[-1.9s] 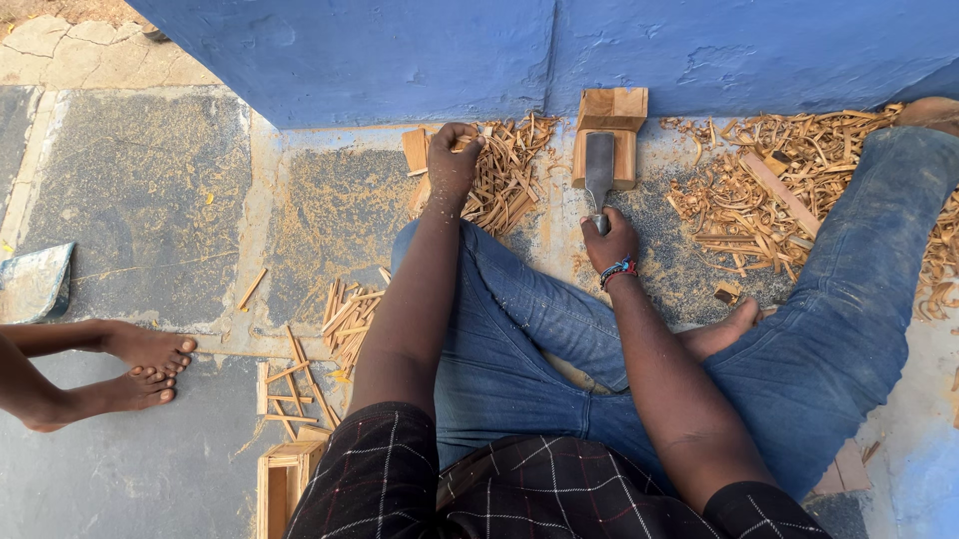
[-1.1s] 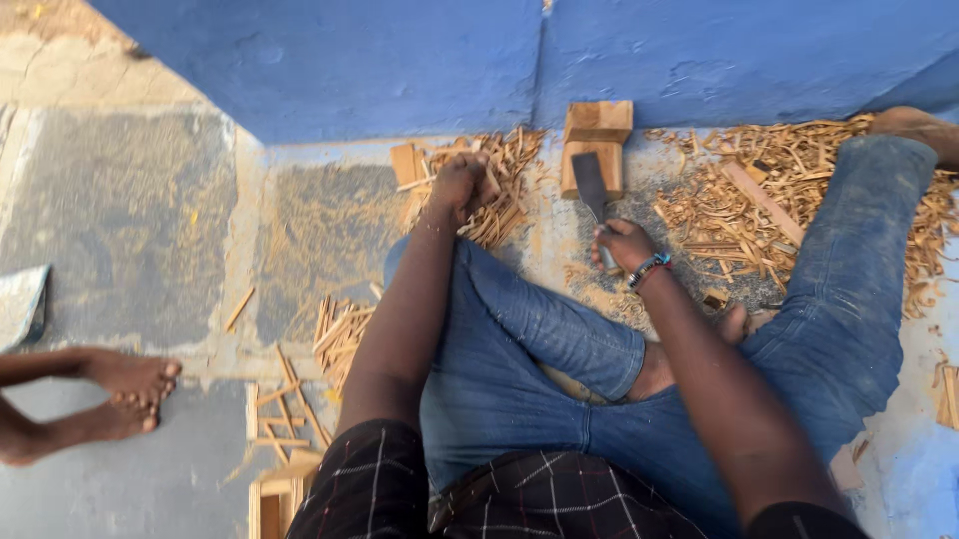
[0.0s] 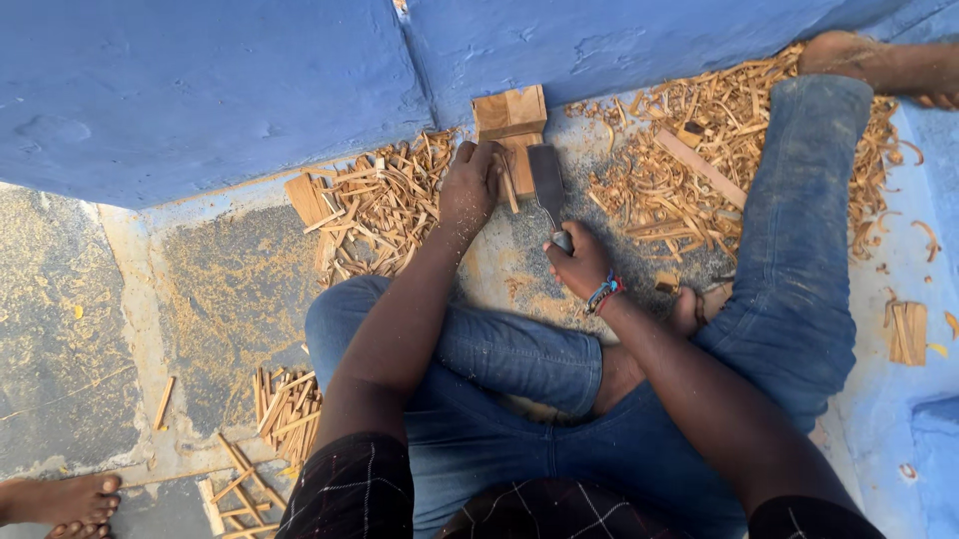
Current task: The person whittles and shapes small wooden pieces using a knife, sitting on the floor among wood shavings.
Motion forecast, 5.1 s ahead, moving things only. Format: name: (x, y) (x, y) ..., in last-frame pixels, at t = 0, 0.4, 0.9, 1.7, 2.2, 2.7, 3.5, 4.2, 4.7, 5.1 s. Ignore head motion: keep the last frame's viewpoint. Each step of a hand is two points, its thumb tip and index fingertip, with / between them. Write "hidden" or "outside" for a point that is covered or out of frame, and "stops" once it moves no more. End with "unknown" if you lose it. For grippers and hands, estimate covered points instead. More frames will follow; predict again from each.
wide-bladed knife with grey handle: (553, 202) (553, 202) (549, 213) (539, 223) (525, 246) (525, 233) (534, 216) (550, 227) stops
thin wooden stick: (509, 187) (508, 176) (502, 156) (503, 155) (501, 154) (501, 153) (503, 154) (497, 159) (509, 162) (506, 154)
left hand: (494, 168)/(498, 147) (511, 221)/(510, 191) (503, 193)/(503, 177) (504, 194)/(503, 171) (494, 195)/(502, 173) (492, 192)/(503, 170) (500, 197)/(494, 157) (511, 199)/(513, 174) stops
right hand: (546, 244)/(556, 227) (543, 245)/(553, 237) (543, 252)/(546, 239) (540, 270)/(554, 227) (528, 293)/(537, 250) (526, 274)/(533, 236) (537, 258)/(542, 220) (550, 266)/(560, 229) stops

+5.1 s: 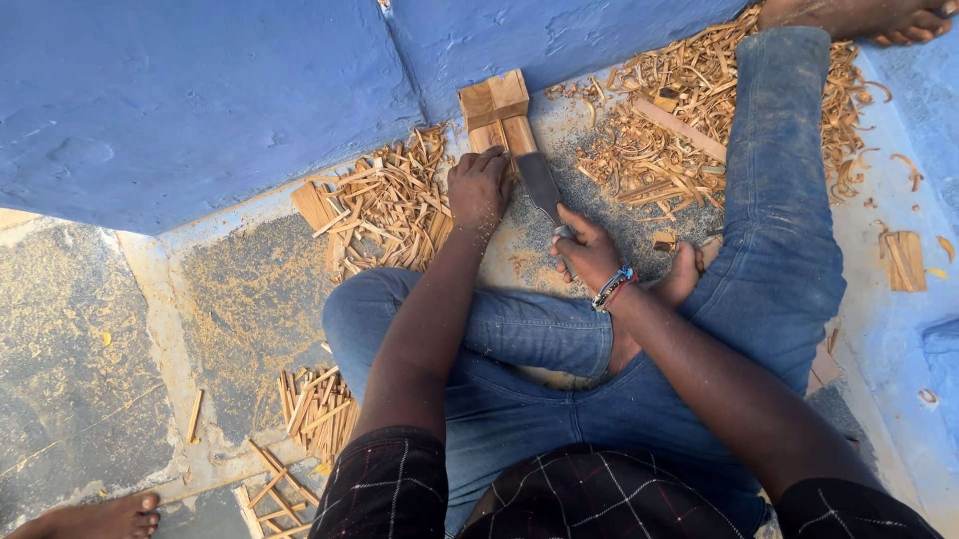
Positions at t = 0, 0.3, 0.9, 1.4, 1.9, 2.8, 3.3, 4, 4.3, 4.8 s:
wide-bladed knife with grey handle: (548, 204) (543, 208) (537, 208) (537, 203) (533, 182) (552, 196) (549, 199) (543, 204) (545, 217) (540, 224)
left hand: (515, 179)/(506, 155) (508, 174)/(504, 154) (502, 179)/(508, 155) (500, 176)/(507, 142) (514, 178)/(504, 131) (508, 177)/(504, 158) (505, 175)/(504, 159) (509, 185)/(500, 160) (505, 180)/(498, 159) (492, 181)/(500, 162)
right hand: (557, 243)/(560, 206) (554, 255)/(557, 217) (545, 249)/(546, 213) (546, 240)/(544, 206) (541, 213)/(538, 183) (559, 232)/(561, 200) (558, 233)/(558, 201) (552, 238)/(554, 205) (556, 253)/(554, 222) (553, 254)/(548, 226)

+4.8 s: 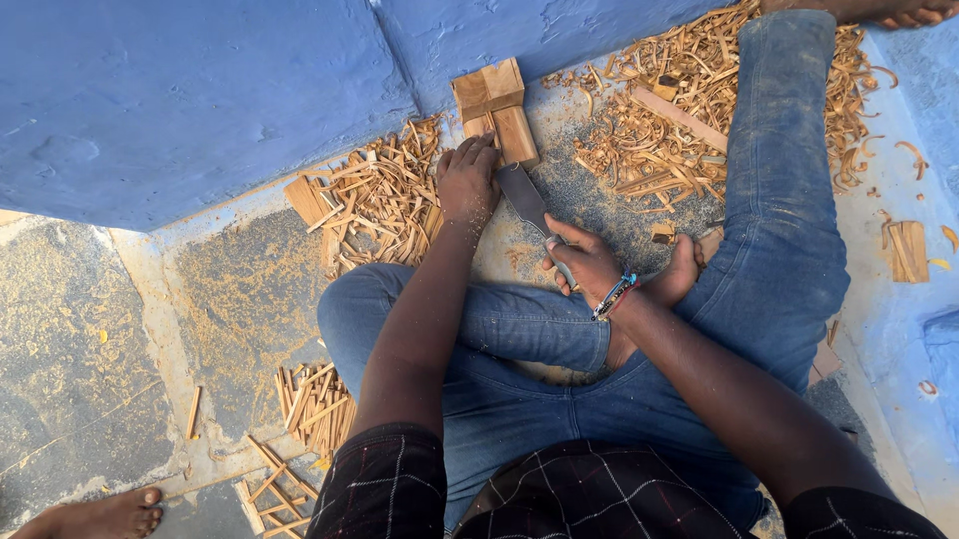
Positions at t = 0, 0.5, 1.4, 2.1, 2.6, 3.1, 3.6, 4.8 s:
wide-bladed knife with grey handle: (536, 217) (534, 214) (533, 218) (523, 203) (525, 202) (530, 208) (516, 197) (512, 201)
right hand: (550, 247)/(545, 218) (549, 246)/(543, 218) (547, 246)/(541, 217) (536, 230)/(531, 204) (540, 230)/(533, 202) (542, 232)/(535, 206) (534, 228)/(529, 204) (527, 223)/(519, 201)

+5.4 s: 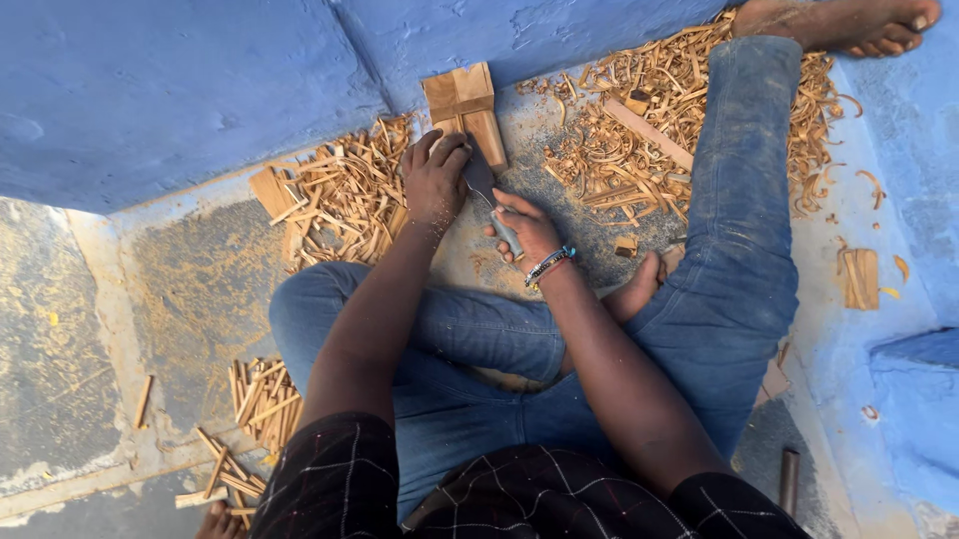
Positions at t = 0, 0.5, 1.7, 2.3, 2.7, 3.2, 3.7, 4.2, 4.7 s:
wide-bladed knife with grey handle: (487, 190) (479, 183) (516, 147) (526, 96) (522, 82) (504, 90) (500, 75) (495, 89) (486, 107)
thin wooden stick: (462, 127) (464, 136) (449, 126) (479, 126) (485, 116) (486, 117) (483, 110) (485, 119) (484, 122)
left hand: (459, 177)/(468, 152) (448, 177)/(456, 137) (436, 119)/(440, 114) (459, 115)/(469, 103) (471, 115)/(479, 105) (477, 119)/(473, 115) stops
right hand: (500, 213)/(494, 194) (491, 198)/(486, 184) (531, 160)/(518, 123) (515, 95)/(515, 73) (528, 77)/(518, 74) (513, 34)/(502, 74) (514, 30)/(497, 65) (511, 37)/(497, 73) (488, 71)/(482, 95)

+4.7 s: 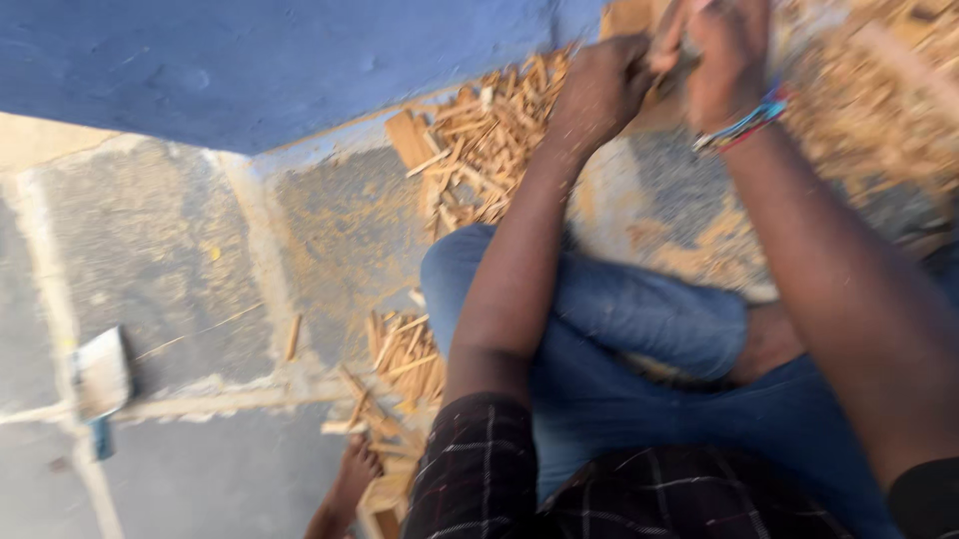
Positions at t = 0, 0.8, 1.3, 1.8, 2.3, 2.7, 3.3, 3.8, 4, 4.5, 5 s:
wide-bladed knife with grey handle: (682, 63) (703, 50) (751, 64) (737, 153) (823, 143) (762, 157) (704, 163) (689, 163) (684, 160) (680, 159) (684, 171)
thin wooden stick: (667, 74) (665, 82) (658, 78) (638, 91) (642, 86) (645, 83) (650, 78) (638, 85) stops
left hand: (655, 68)/(645, 60) (662, 71)/(650, 68) (647, 57)/(648, 44) (628, 86)/(626, 82) (648, 146)/(656, 137) (635, 114)/(631, 105) (641, 126)/(642, 110) (643, 128)/(644, 114) (644, 125)/(643, 114) (632, 132)/(644, 102) (638, 127)/(646, 98)
right hand: (701, 9)/(678, 42) outside/(700, 21) (821, 27)/(750, 45) (821, 152)/(746, 147) (806, 211)/(789, 190) (746, 226)/(732, 203) (693, 229)/(727, 159) (697, 230)/(708, 170) (680, 224)/(697, 171) (683, 217)/(691, 180) (692, 217)/(697, 185)

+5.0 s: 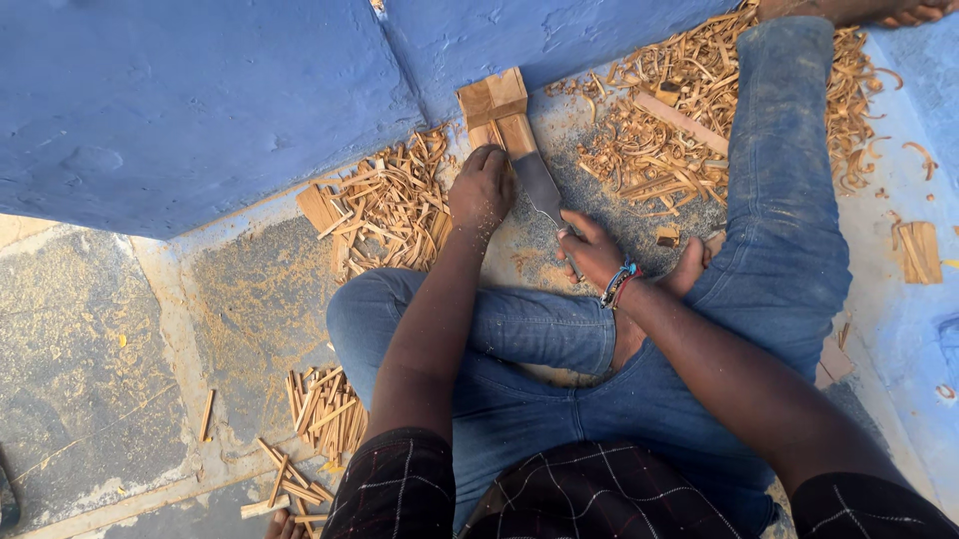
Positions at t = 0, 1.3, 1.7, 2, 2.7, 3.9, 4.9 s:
wide-bladed knife with grey handle: (547, 202) (542, 199) (543, 220) (538, 221) (533, 221) (538, 218) (541, 223)
right hand: (560, 234)/(560, 213) (547, 229)/(550, 212) (548, 257)/(552, 234) (545, 256)/(549, 231) (540, 255)/(545, 231) (542, 253)/(546, 231) (549, 251)/(552, 229)

